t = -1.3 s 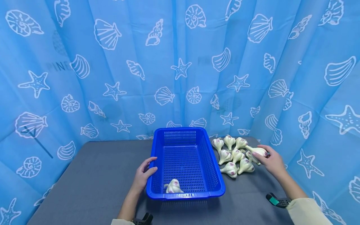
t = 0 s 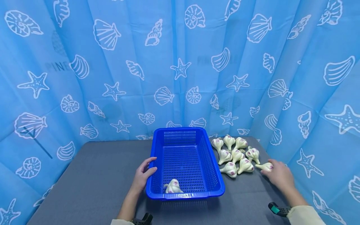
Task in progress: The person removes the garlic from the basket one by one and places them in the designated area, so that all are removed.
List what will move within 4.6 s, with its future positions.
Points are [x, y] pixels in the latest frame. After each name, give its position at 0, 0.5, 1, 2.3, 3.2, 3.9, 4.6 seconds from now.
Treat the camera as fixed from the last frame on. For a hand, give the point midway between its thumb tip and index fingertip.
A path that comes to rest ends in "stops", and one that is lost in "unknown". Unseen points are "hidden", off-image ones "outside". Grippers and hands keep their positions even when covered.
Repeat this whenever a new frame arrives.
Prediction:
right hand: [269, 166] [267, 167] [268, 166] [254, 148] [214, 141] [186, 156] [171, 179]

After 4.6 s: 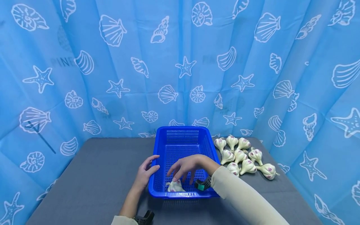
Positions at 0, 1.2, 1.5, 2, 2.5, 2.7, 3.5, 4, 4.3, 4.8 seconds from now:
white garlic bulb: [176, 186] [179, 183] [180, 175] [185, 162] [197, 149] [204, 144] [232, 151] [246, 166] [250, 173] [249, 180]
right hand: [174, 178] [177, 182] [179, 174] [183, 159] [197, 145] [203, 141] [231, 148] [245, 162] [250, 170] [250, 177]

